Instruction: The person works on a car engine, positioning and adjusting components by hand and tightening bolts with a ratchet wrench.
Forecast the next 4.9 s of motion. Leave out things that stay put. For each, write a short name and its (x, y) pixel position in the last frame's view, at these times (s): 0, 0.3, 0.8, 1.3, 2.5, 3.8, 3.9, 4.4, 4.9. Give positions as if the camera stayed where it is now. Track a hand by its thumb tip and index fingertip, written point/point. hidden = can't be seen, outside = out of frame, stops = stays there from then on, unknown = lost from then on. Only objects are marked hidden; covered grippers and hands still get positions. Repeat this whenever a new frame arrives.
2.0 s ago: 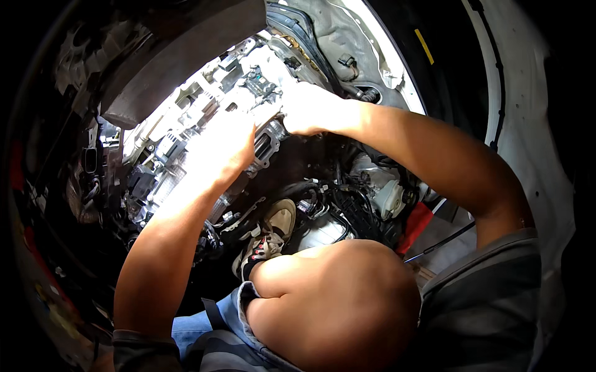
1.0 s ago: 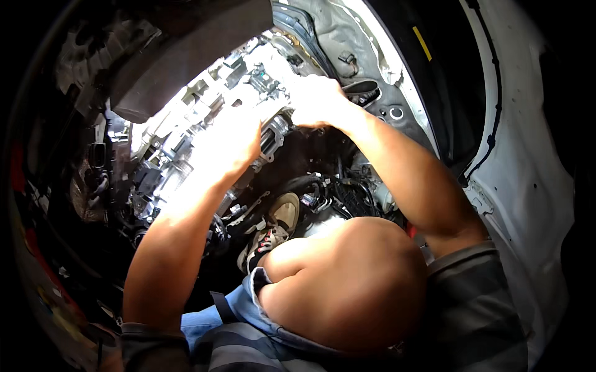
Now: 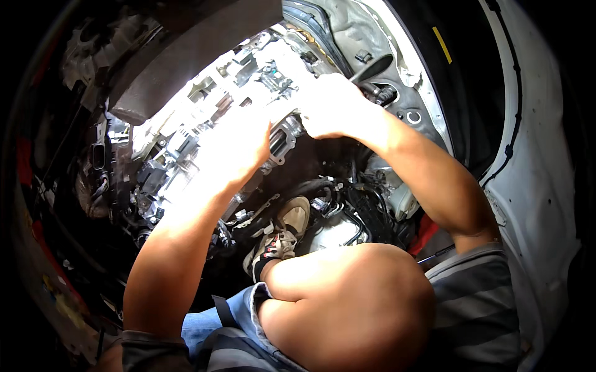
chrome ratchet wrench with black grip and socket extension: (345, 86) (360, 100) (373, 129) (352, 174) (295, 140) (275, 126) (287, 123) (334, 144) (347, 173)
left hand: (258, 126)/(255, 125) (251, 135)/(253, 128) (267, 133)/(260, 122) (310, 149)/(309, 128) (268, 129)/(263, 125) (301, 188)/(297, 159) (320, 145)/(299, 128) (340, 172)/(335, 164) (318, 140)/(325, 126)
right hand: (308, 114)/(312, 111) (325, 126)/(329, 122) (337, 137)/(349, 138) (322, 125)/(327, 132) (350, 108)/(326, 123) (336, 98)/(321, 116) (333, 103)/(322, 117) (356, 166)/(377, 134) (329, 143)/(331, 136)

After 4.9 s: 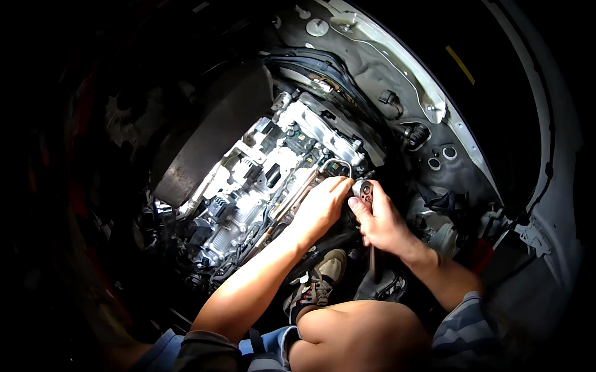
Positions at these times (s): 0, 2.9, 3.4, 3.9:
chrome ratchet wrench with black grip and socket extension: (372, 228) (367, 187) (385, 156) (384, 197)
right hand: (351, 201)/(355, 192) (360, 195)/(362, 193) (364, 190)/(365, 185) (352, 195)/(356, 195)

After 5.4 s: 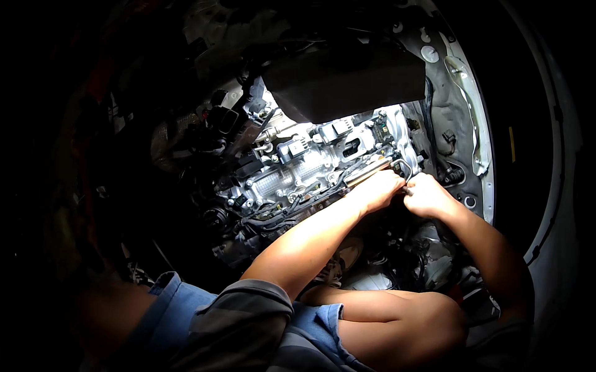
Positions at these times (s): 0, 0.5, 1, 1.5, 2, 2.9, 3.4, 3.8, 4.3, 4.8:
chrome ratchet wrench with black grip and socket extension: (421, 193) (425, 194) (439, 187) (421, 196) (401, 225) (419, 204) (366, 208) (410, 149) (408, 204) (393, 228)
left hand: (397, 192)/(398, 189) (401, 194)/(402, 189) (399, 194)/(398, 191) (396, 193)/(401, 189) (388, 199)/(401, 183) (428, 215)/(427, 206) (348, 250)/(341, 239) (422, 174)/(413, 159) (404, 222)/(415, 211) (360, 255)/(362, 255)
right hand: (408, 198)/(411, 200) (414, 196)/(413, 191) (413, 201)/(412, 194) (407, 202)/(410, 202) (401, 180)/(402, 185) (446, 223)/(449, 214) (402, 184)/(396, 183) (415, 196)/(412, 189) (400, 230)/(421, 206) (411, 197)/(419, 184)

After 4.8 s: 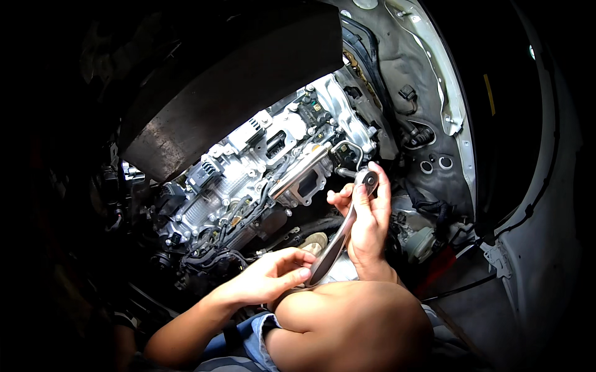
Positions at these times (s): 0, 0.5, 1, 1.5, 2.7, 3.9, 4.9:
chrome ratchet wrench with black grip and socket extension: (346, 228) (331, 138) (363, 226) (337, 219) (378, 184) (391, 138) (395, 112)
left hand: (311, 268)/(318, 261) (343, 124)/(325, 119) (368, 235)/(370, 226) (324, 267)/(322, 254) (336, 189)/(336, 169) (337, 152)/(335, 124) (399, 123)/(393, 105)
right hand: (362, 185)/(371, 164) (369, 175)/(358, 184) (395, 216)/(397, 194) (364, 173)/(354, 169) (361, 200)/(369, 171) (357, 139)/(376, 137) (423, 153)/(430, 135)

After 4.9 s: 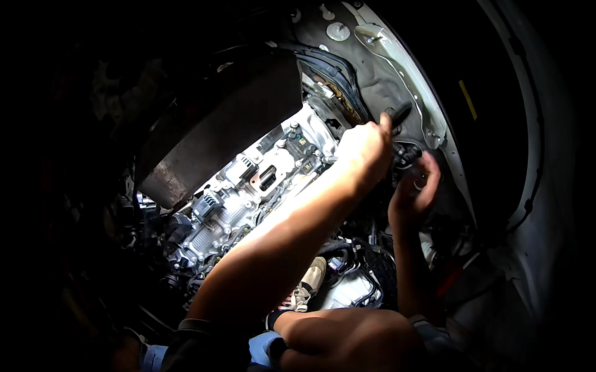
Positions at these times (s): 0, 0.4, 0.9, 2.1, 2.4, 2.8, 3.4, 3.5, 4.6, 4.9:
chrome ratchet wrench with black grip and socket extension: (374, 137) (347, 215) (301, 177) (311, 138) (370, 137) (361, 186) (334, 126) (338, 124) (349, 211) (327, 216)
left hand: (379, 147)/(372, 130) (345, 214)/(339, 205) (355, 233)/(336, 205) (357, 220)/(349, 206) (364, 158)/(348, 143) (382, 175)/(361, 174) (363, 163)/(357, 152) (366, 160)/(358, 146) (350, 162)/(346, 156) (339, 170)/(339, 157)
right hand: (402, 171)/(408, 153) (357, 179)/(331, 174) (344, 181)/(351, 157) (331, 155)/(343, 155) (360, 139)/(357, 145) (357, 218)/(391, 175) (312, 184)/(316, 177) (320, 195)/(322, 191) (345, 235)/(349, 191) (334, 204)/(321, 190)

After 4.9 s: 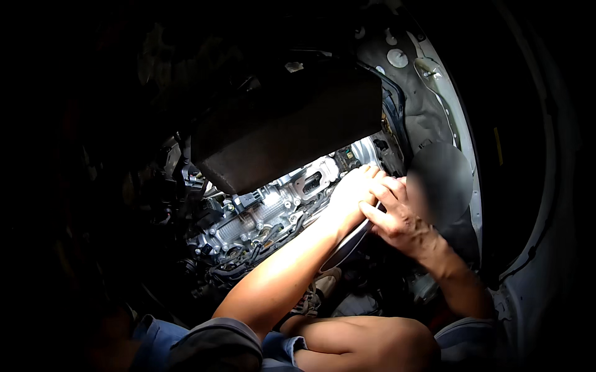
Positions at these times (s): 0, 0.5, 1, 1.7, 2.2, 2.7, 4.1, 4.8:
chrome ratchet wrench with black grip and socket extension: (361, 231) (349, 171) (418, 179) (398, 200) hidden hidden (391, 229) (398, 184)
left hand: (379, 190)/(380, 178) (309, 199)/(326, 185) (376, 192)/(379, 185) (372, 195)/(376, 184) (367, 163)/(368, 162) (377, 171)/(376, 167) (373, 185)/(371, 179) (371, 184)/(374, 179)
right hand: (373, 221)/(365, 206) (370, 180)/(377, 179) (409, 183)/(415, 182) (388, 198)/(385, 180) unknown

